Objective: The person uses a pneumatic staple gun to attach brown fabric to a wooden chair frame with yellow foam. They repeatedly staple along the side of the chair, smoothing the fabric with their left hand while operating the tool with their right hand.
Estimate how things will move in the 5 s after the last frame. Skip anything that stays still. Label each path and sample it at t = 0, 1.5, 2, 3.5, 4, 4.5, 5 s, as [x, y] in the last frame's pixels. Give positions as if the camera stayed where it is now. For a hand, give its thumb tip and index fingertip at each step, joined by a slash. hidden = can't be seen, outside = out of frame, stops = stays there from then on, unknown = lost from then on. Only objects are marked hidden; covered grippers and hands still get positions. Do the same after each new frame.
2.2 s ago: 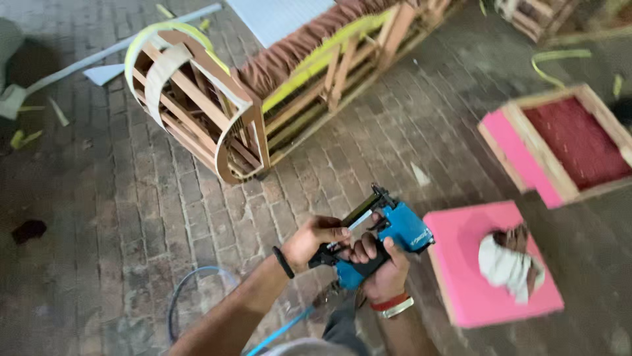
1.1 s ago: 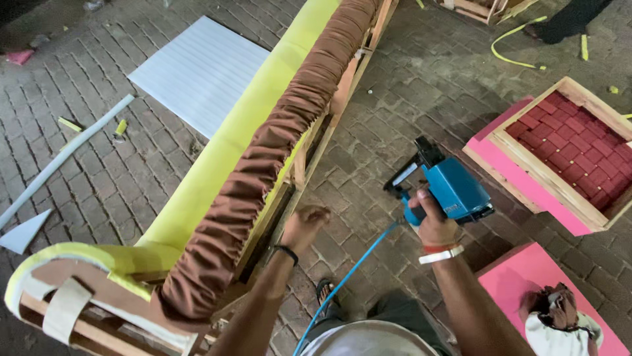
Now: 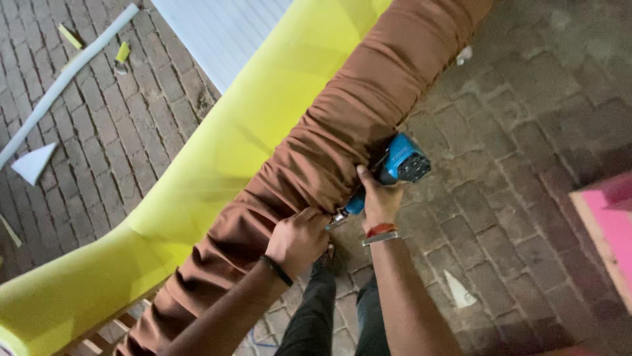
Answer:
blue pneumatic staple gun: [393, 166] [405, 167] [398, 163] [360, 188] [363, 184] [388, 192] [377, 191]
brown gathered fabric: [311, 168] [325, 117] [314, 120] [289, 161] [307, 145] [307, 150] [297, 158]
left hand: [321, 243]/[318, 235] [355, 161]/[364, 116] [356, 158]/[365, 112] [267, 144]/[261, 118] [329, 194]/[327, 147] [328, 198]/[341, 155] [321, 197]/[340, 149]
right hand: [364, 169]/[384, 159] [392, 180]/[401, 169] [386, 178]/[393, 169] [327, 188]/[342, 177] [330, 196]/[338, 193] [370, 207]/[378, 199] [360, 208]/[367, 194]

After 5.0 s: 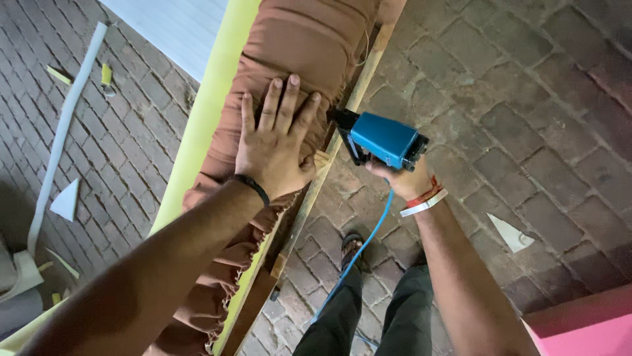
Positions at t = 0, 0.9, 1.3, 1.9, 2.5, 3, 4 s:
blue pneumatic staple gun: [382, 140] [362, 165] [346, 185] [347, 183] [347, 157] [360, 169] [337, 191]
brown gathered fabric: [276, 124] [265, 140] [249, 171] [264, 160] [265, 150] [258, 153] [246, 168]
left hand: [308, 162]/[315, 94] [313, 173]/[315, 94] [226, 163]/[216, 127] [278, 180]/[264, 132] [298, 193]/[284, 140] [293, 189]/[285, 135] [289, 200]/[285, 126]
right hand: [366, 166]/[370, 148] [356, 193]/[360, 172] [314, 201]/[327, 191] [305, 197]/[323, 187] [309, 167]/[318, 161] [349, 191]/[364, 171] [329, 210]/[340, 200]

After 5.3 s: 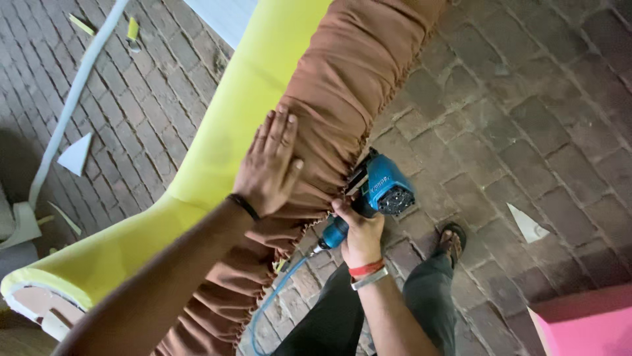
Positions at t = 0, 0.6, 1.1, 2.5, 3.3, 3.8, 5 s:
blue pneumatic staple gun: [375, 190] [381, 161] [383, 172] [386, 207] [360, 228] [371, 203] [354, 214]
brown gathered fabric: [311, 148] [309, 140] [300, 146] [288, 179] [285, 194] [287, 180] [283, 186]
left hand: [300, 159]/[289, 112] [343, 183]/[334, 134] [335, 176]/[333, 125] [312, 170]/[294, 113] [278, 191]/[271, 152] [315, 215]/[310, 167] [308, 223]/[317, 167]
right hand: [336, 202]/[352, 194] [343, 174]/[356, 161] [369, 189]/[385, 180] [368, 218]/[373, 215] [318, 234]/[341, 219] [329, 204]/[348, 196] [343, 234]/[355, 216]

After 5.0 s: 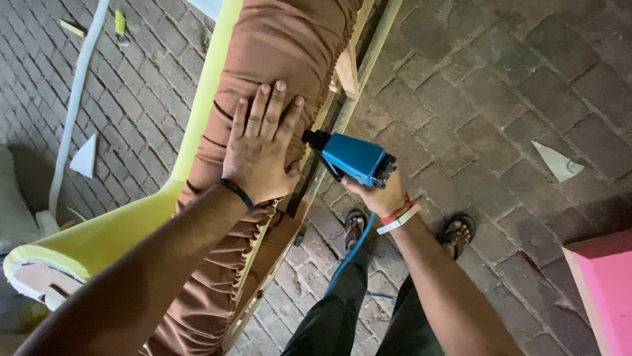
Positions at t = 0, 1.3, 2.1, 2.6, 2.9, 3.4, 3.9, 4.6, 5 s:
blue pneumatic staple gun: [352, 158] [318, 191] [325, 178] [317, 170] [350, 193] [339, 172] [336, 191] [322, 209] [322, 208]
brown gathered fabric: [262, 124] [266, 154] [248, 152] [247, 154] [240, 152] [238, 160] [236, 161] stops
left hand: [297, 167]/[296, 95] [203, 157]/[209, 153] [263, 198]/[245, 149] [285, 198]/[262, 151] [283, 195]/[262, 145] [280, 198]/[260, 144] [280, 194]/[260, 138] [282, 210]/[262, 143] [283, 212]/[262, 144]
right hand: [343, 182]/[354, 160] [279, 204]/[292, 211] [288, 197]/[308, 176] [275, 182]/[284, 177] [324, 211]/[330, 200] [329, 194]/[333, 178] [325, 209]/[329, 201] [312, 230]/[323, 222] [318, 229]/[331, 220]

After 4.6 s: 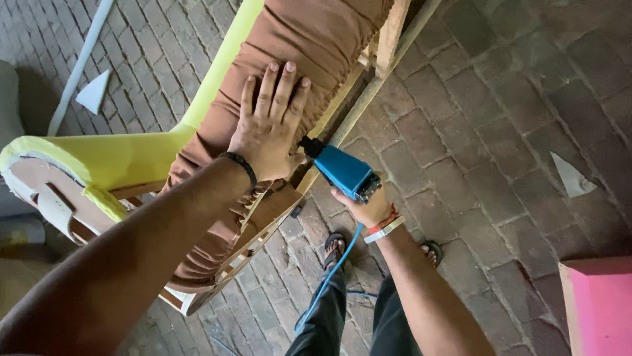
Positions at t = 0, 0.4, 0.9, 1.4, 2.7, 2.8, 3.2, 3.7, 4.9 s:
blue pneumatic staple gun: [342, 170] [342, 168] [364, 135] [340, 181] [341, 169] [343, 165] [346, 160] [351, 183] [336, 220]
brown gathered fabric: [269, 99] [269, 99] [282, 73] [274, 97] [261, 124] [262, 126] [260, 124] [256, 134] [245, 167]
left hand: [304, 159]/[302, 78] [305, 160]/[302, 80] [306, 153]/[302, 80] [316, 152]/[309, 74] [276, 181]/[271, 131] [281, 183]/[276, 133] [288, 188]/[281, 133] [284, 189]/[279, 131] [210, 164]/[206, 122]
right hand: [328, 189]/[339, 184] [334, 188]/[349, 181] [351, 158]/[365, 144] [308, 190]/[315, 195] [303, 176]/[324, 168] [303, 173]/[323, 164] [327, 186]/[334, 181] [338, 204]/[338, 188] [315, 231]/[320, 228]

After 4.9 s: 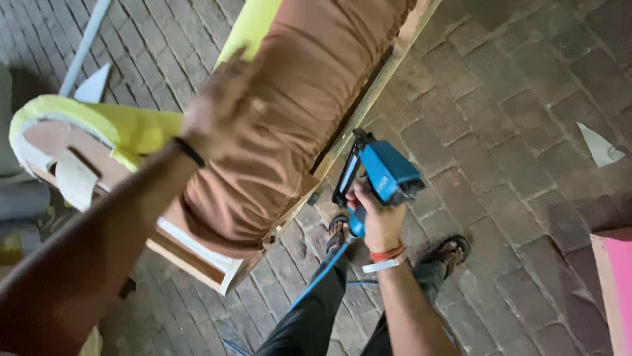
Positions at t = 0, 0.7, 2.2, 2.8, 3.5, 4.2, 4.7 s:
blue pneumatic staple gun: [381, 174] [357, 176] [371, 169] [358, 174] [340, 194] [328, 215] [322, 228]
brown gathered fabric: [291, 109] [291, 106] [293, 90] [276, 110] [269, 122] [260, 133] [264, 127]
left hand: [256, 104]/[252, 57] [274, 157]/[260, 106] [305, 176]/[294, 125] [296, 180]/[294, 123] [294, 188]/[293, 122] [283, 159]/[284, 120] [275, 155]/[287, 125]
right hand: [359, 187]/[362, 185] [311, 188]/[331, 183] [345, 190]/[352, 177] [346, 194]/[358, 176] [336, 213]/[350, 202] [322, 228]/[336, 222] [321, 239]/[323, 227]

